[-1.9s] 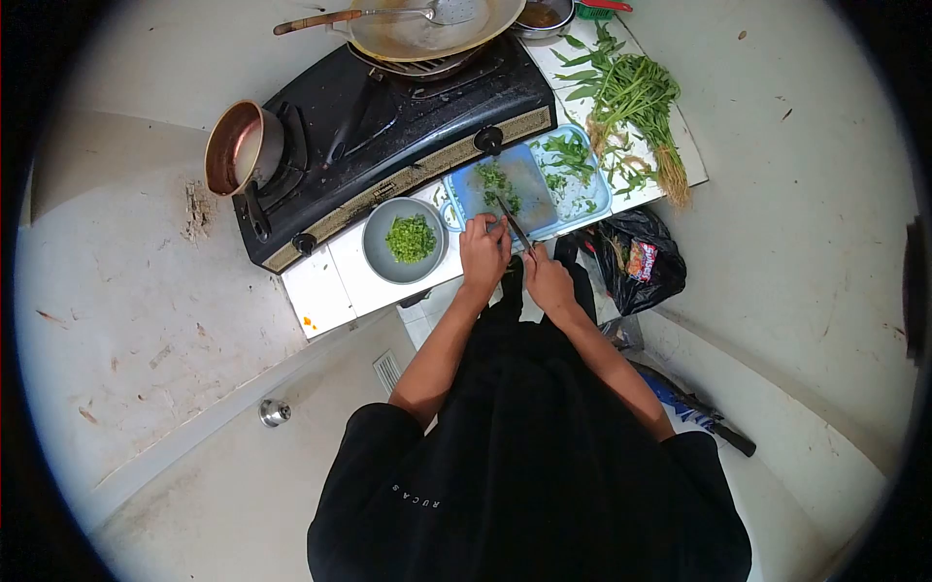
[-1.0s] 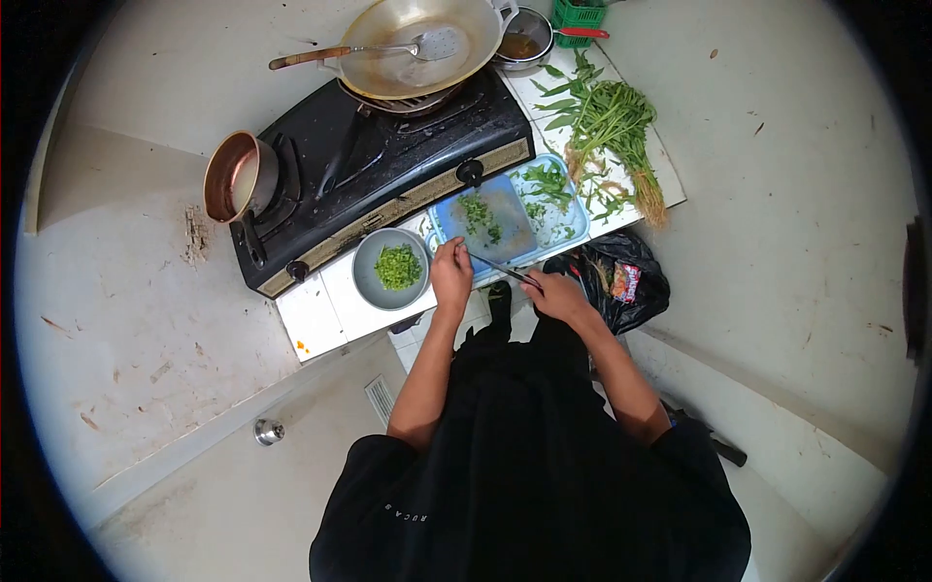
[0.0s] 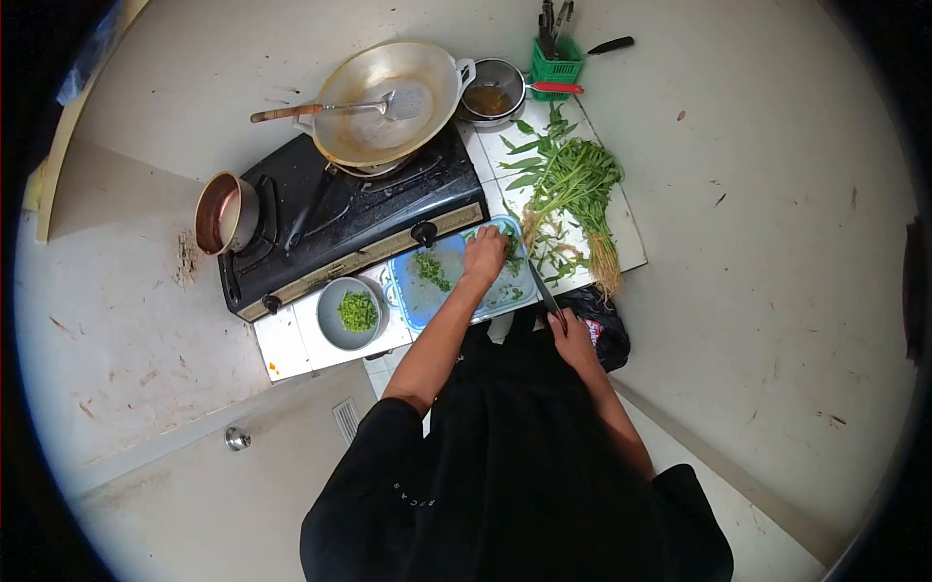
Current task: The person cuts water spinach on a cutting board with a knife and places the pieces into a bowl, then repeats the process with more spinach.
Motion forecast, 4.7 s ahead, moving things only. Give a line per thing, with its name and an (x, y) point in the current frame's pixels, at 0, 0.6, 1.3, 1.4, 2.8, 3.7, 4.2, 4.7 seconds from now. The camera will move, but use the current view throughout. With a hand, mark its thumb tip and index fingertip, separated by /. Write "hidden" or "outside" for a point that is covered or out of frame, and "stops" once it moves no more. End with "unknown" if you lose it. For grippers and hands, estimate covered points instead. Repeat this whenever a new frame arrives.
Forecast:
black-handled kitchen knife: (545, 292) (531, 301) (525, 313) (521, 312) (469, 319) (475, 292) (473, 305) (469, 305)
small bunch of water spinach leaves: hidden (497, 240) (502, 242) (498, 240) (436, 270) (431, 296) stops
left hand: (503, 250)/(505, 242) (488, 243)/(493, 241) (493, 245)/(496, 240) (490, 239)/(495, 235) (436, 263)/(437, 265) (421, 301)/(419, 289) (405, 290)/(410, 286) (417, 290)/(415, 284)
right hand: (550, 314)/(557, 314) (530, 321)/(535, 328) (523, 333)/(528, 337) (519, 332)/(525, 337) (482, 331)/(492, 326) (486, 310)/(497, 308) (482, 325)/(490, 317) (477, 322)/(487, 318)

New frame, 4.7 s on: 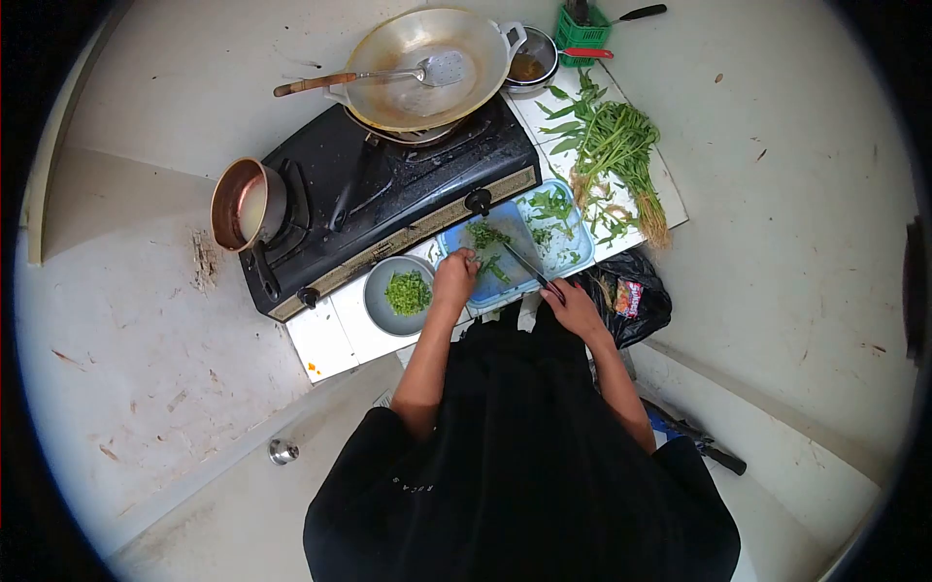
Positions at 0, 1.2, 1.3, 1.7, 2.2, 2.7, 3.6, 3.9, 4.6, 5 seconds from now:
black-handled kitchen knife: (533, 272) (540, 281) (541, 281) (534, 293) (532, 299) (538, 296) (546, 280) (541, 274) (531, 279) (531, 286)
left hand: (474, 262)/(471, 256) (490, 262)/(486, 255) (490, 259)/(486, 252) (478, 256)/(476, 248) (500, 269)/(506, 264) (493, 277)/(502, 264) (491, 272)/(497, 263) (492, 262)/(494, 248) (502, 270)/(510, 269) (500, 271)/(503, 268)
right hand: (544, 289)/(551, 285) (550, 298)/(556, 294) (551, 298)/(557, 295) (547, 309)/(555, 309) (548, 314)/(555, 311) (552, 312)/(562, 309) (559, 295)/(566, 294) (555, 290)/(562, 282) (545, 295)/(550, 289) (544, 301)/(553, 301)

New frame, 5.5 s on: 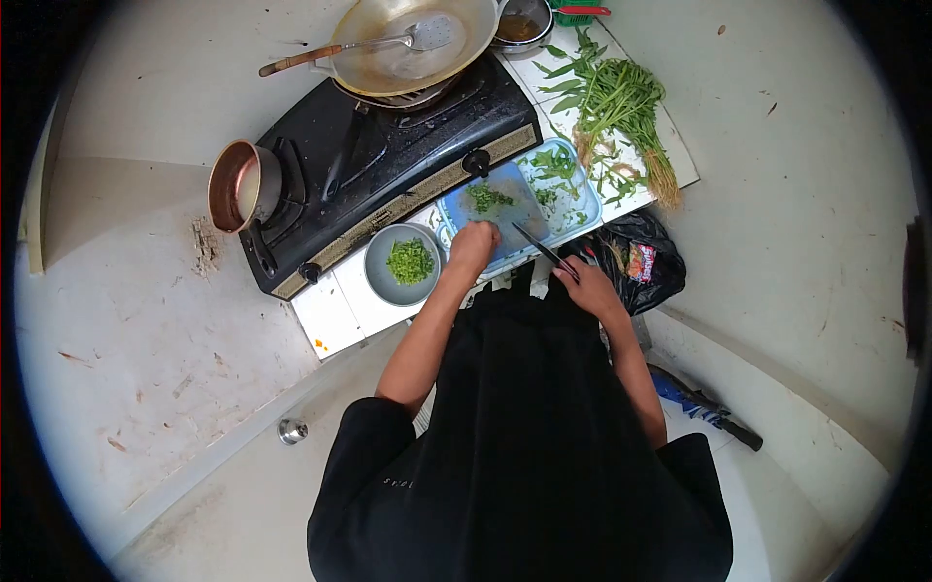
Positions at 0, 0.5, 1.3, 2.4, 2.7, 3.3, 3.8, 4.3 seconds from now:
black-handled kitchen knife: (545, 250) (552, 254) (548, 253) (538, 248) (531, 249) (518, 235) stops
left hand: (492, 237)/(495, 235) (501, 237)/(498, 227) (503, 218)/(505, 211) (502, 224)/(503, 219) (500, 227)/(500, 221) stops
right hand: (557, 266)/(567, 267) (563, 270)/(572, 272) (559, 270)/(567, 271) (549, 269)/(558, 268) (541, 266)/(550, 264) (526, 253)/(538, 254) (530, 259)/(539, 259) (523, 255)/(534, 256)

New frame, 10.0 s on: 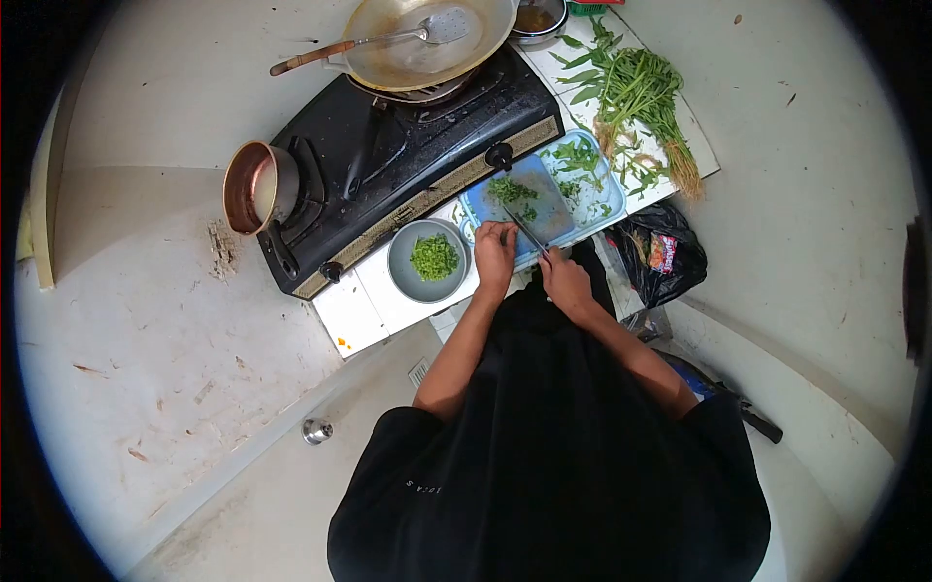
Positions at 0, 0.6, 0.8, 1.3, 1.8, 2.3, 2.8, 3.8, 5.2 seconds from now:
black-handled kitchen knife: (530, 236) (528, 237) (521, 226) (522, 229) (547, 240) (550, 202) (620, 240) (643, 247) (616, 223)
left hand: (512, 227)/(511, 223) (513, 227)/(510, 223) (515, 236)/(514, 225) (517, 242)/(517, 229) (497, 222)/(498, 218) (509, 205)/(511, 201) (596, 171)/(583, 173) (577, 157)/(573, 151) (561, 154)/(569, 157)
right hand: (541, 257)/(551, 255) (539, 257)/(549, 257) (533, 246)/(544, 245) (534, 247)/(545, 246) (569, 251)/(579, 247) (573, 221)/(581, 219) (624, 264)/(629, 273) (643, 271)/(646, 277) (620, 247)/(626, 253)

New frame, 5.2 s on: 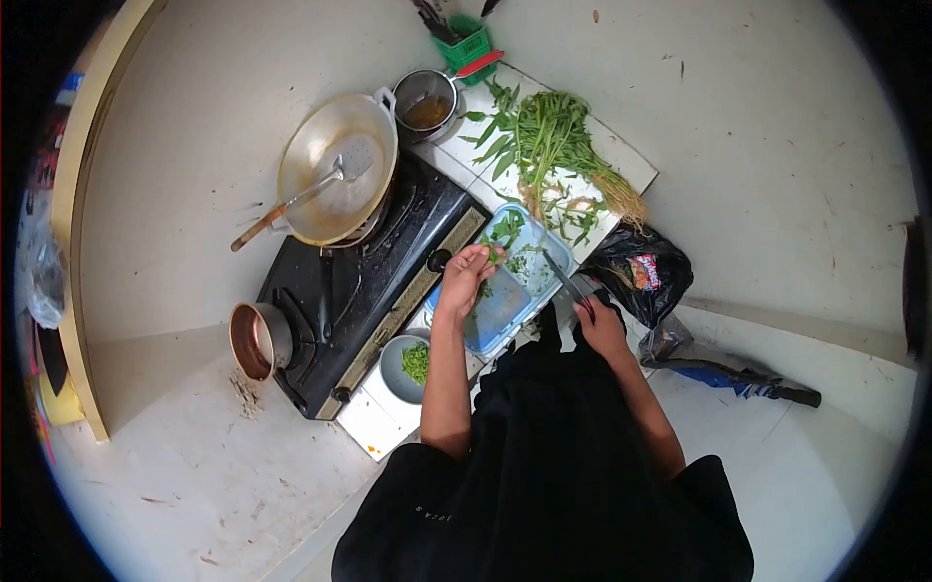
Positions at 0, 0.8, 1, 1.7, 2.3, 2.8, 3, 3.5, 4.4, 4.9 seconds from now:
black-handled kitchen knife: (565, 281) (490, 281) (491, 312) (500, 298) (509, 313) (510, 314) (516, 305) (516, 303) (505, 297) (500, 302)
small bunch of water spinach leaves: (494, 255) (456, 311) (451, 313) (475, 319) stops
left hand: (485, 244)/(493, 243) (449, 317)/(452, 308) (445, 317)/(445, 308) (467, 319)/(469, 312) (468, 310)/(469, 300) (474, 310)/(470, 305) (477, 312)/(470, 303) (474, 318)/(462, 301) (469, 311)/(465, 307) (468, 313)/(465, 310)
right hand: (575, 303)/(585, 304) (512, 283)/(518, 273) (514, 312)/(517, 301) (520, 307)/(529, 299) (527, 324)/(536, 316) (527, 325)/(537, 318) (532, 315)/(539, 308) (536, 307)/(545, 300) (524, 301)/(533, 295) (518, 305)/(526, 295)

